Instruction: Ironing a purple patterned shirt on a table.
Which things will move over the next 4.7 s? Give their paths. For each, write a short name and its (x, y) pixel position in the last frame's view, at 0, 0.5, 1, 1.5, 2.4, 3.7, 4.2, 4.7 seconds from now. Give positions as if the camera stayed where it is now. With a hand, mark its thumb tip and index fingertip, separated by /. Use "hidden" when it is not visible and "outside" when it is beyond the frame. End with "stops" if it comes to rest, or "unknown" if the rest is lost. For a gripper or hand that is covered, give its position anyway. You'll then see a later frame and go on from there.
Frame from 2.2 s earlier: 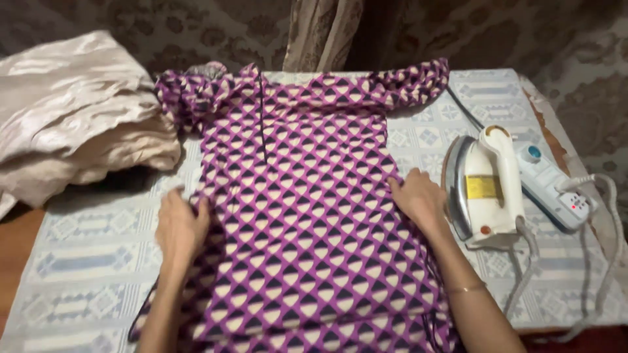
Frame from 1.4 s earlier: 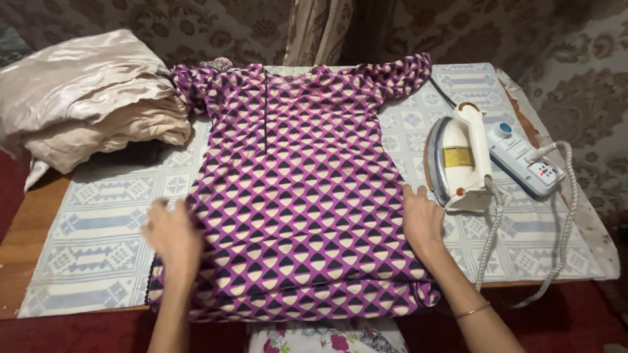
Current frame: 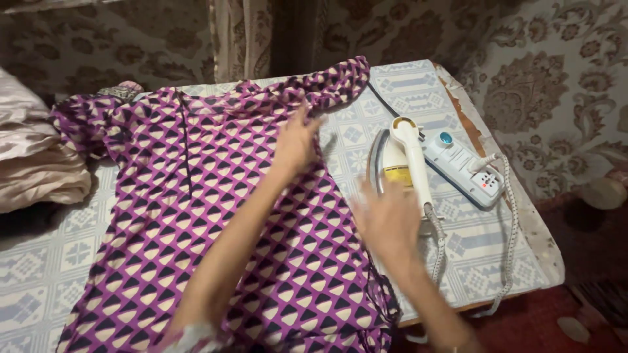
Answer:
purple patterned shirt: (224, 218) (231, 230) (236, 236) (231, 225) (238, 235) (252, 225) (257, 213) (241, 207)
white clothes iron: (400, 174) (399, 177) (328, 237) (305, 141) (256, 209) (213, 264) (162, 227) (144, 184)
left hand: (309, 144)/(323, 116) (313, 246)/(322, 237) (145, 222)/(113, 214) (137, 217)/(118, 215) (135, 220)/(117, 220) (122, 183)/(130, 159) (108, 144)/(109, 117) (95, 240)/(82, 234)
right hand: (353, 200)/(366, 175) (385, 147)/(411, 121) (289, 212)/(311, 182) (267, 110)/(290, 88) (206, 198)/(216, 167) (148, 271)/(165, 227) (91, 206)/(120, 177) (84, 147)/(116, 126)

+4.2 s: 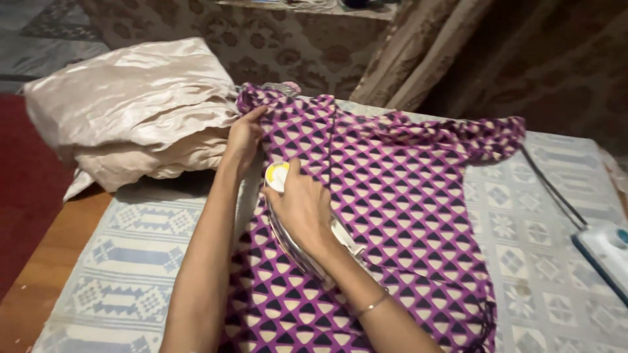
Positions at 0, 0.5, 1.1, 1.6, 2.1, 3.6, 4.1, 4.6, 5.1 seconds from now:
white clothes iron: (304, 226) (288, 178) (297, 277) (282, 268) (279, 185) (375, 168) (445, 237) (552, 246) (562, 253)
left hand: (260, 130)/(267, 107) (239, 215)/(229, 205) (217, 258)/(218, 270) (223, 274)/(213, 282) (215, 273)/(211, 284) (312, 222)/(295, 196) (311, 223)/(296, 197) (307, 218)/(300, 196) (257, 212)/(249, 208)
right hand: (264, 188)/(292, 169) (260, 131)/(290, 120) (255, 243)/(285, 215) (233, 247)/(257, 207) (245, 145)/(278, 128) (351, 125)/(379, 115) (423, 195)/(449, 175) (562, 202)/(601, 194) (476, 245)/(482, 228)

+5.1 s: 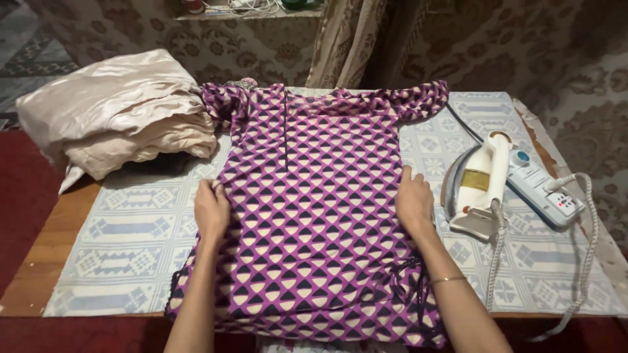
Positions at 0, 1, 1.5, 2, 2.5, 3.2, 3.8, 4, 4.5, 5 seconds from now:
purple patterned shirt: (314, 206) (318, 226) (319, 232) (323, 224) (319, 212) (324, 213) (308, 216) (309, 212) (316, 223) (316, 223)
white clothes iron: (479, 184) (479, 184) (479, 184) (479, 184) (479, 184) (479, 184) (465, 179) (463, 178) (398, 208) (365, 152)
left hand: (220, 186)/(213, 184) (229, 216)/(236, 200) (239, 185)/(236, 174) (261, 139)/(260, 129) (267, 124)/(265, 120) (313, 133)/(317, 127) (395, 182)/(401, 168) (392, 177)/(402, 155) (320, 159)/(310, 150) (313, 158)/(302, 157)
right hand: (406, 187)/(409, 173) (411, 212)/(405, 190) (386, 165)/(388, 164) (365, 127)/(369, 129) (350, 130)/(347, 118) (388, 126)/(389, 116) (466, 142)/(500, 136) (460, 141)/(487, 140) (376, 202)/(376, 166) (346, 116)/(366, 109)

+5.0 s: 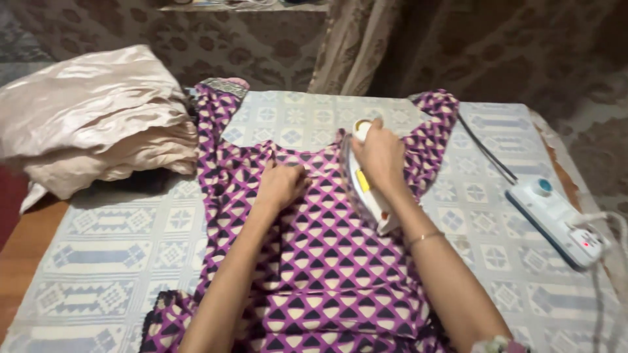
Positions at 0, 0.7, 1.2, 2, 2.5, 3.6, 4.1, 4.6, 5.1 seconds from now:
white clothes iron: (371, 181) (363, 240) (310, 223) (264, 178) (259, 268) (351, 252) (360, 192) (398, 231) (470, 253)
left hand: (312, 181)/(300, 179) (248, 182)/(246, 168) (204, 184)/(202, 169) (202, 197)/(198, 174) (187, 190)/(192, 170) (263, 189)/(261, 177) (277, 202)/(259, 180) (277, 211)/(267, 188) (336, 242)/(320, 207)
right hand: (351, 140)/(374, 132) (343, 205)/(356, 188) (276, 191)/(301, 162) (233, 142)/(259, 128) (218, 260)/(227, 223) (322, 258)/(319, 215) (328, 165)/(347, 148) (366, 199)/(386, 176) (446, 220)/(476, 196)

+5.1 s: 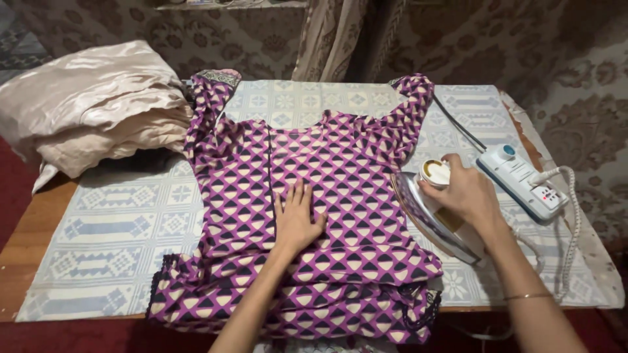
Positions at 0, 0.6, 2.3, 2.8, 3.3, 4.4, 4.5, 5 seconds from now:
purple patterned shirt: (302, 226) (302, 226) (302, 226) (302, 226) (302, 226) (288, 225) (283, 228) (282, 248)
white clothes iron: (444, 214) (439, 169) (482, 224) stops
left hand: (324, 216)/(307, 185) (349, 211)/(336, 185) (325, 206)/(321, 178) (324, 205)/(319, 176) (323, 200)/(318, 174) (312, 193)/(304, 172) (322, 197)/(309, 171) (344, 234)/(341, 196)
right hand: (420, 186)/(447, 163) (432, 129)/(475, 132) unknown

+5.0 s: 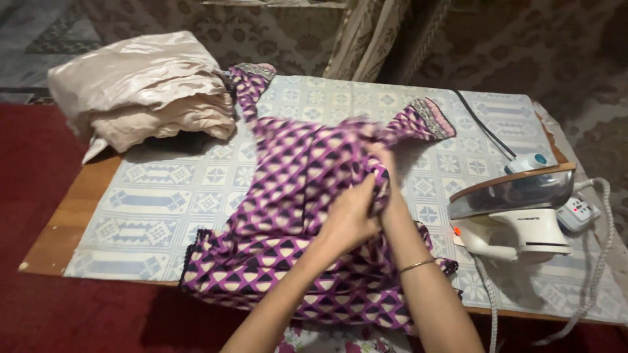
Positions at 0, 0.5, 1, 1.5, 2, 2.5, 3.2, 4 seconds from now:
purple patterned shirt: (314, 221) (321, 196) (289, 197) (304, 177) (293, 185) (315, 169) (332, 143) (325, 130)
left hand: (373, 212)/(373, 176) (241, 203)/(242, 179) (225, 183)/(235, 183) (250, 158)/(277, 158) (274, 199)/(276, 194) (254, 126)/(277, 121) (263, 148)/(258, 152) (262, 152)/(259, 149)
right hand: (407, 123)/(391, 123) (602, 55)/(566, 59) (366, 154)/(394, 146) (356, 100)/(370, 86) (294, 214)/(292, 201) (375, 151)/(370, 155) (391, 141)/(393, 134) (374, 142)/(368, 140)

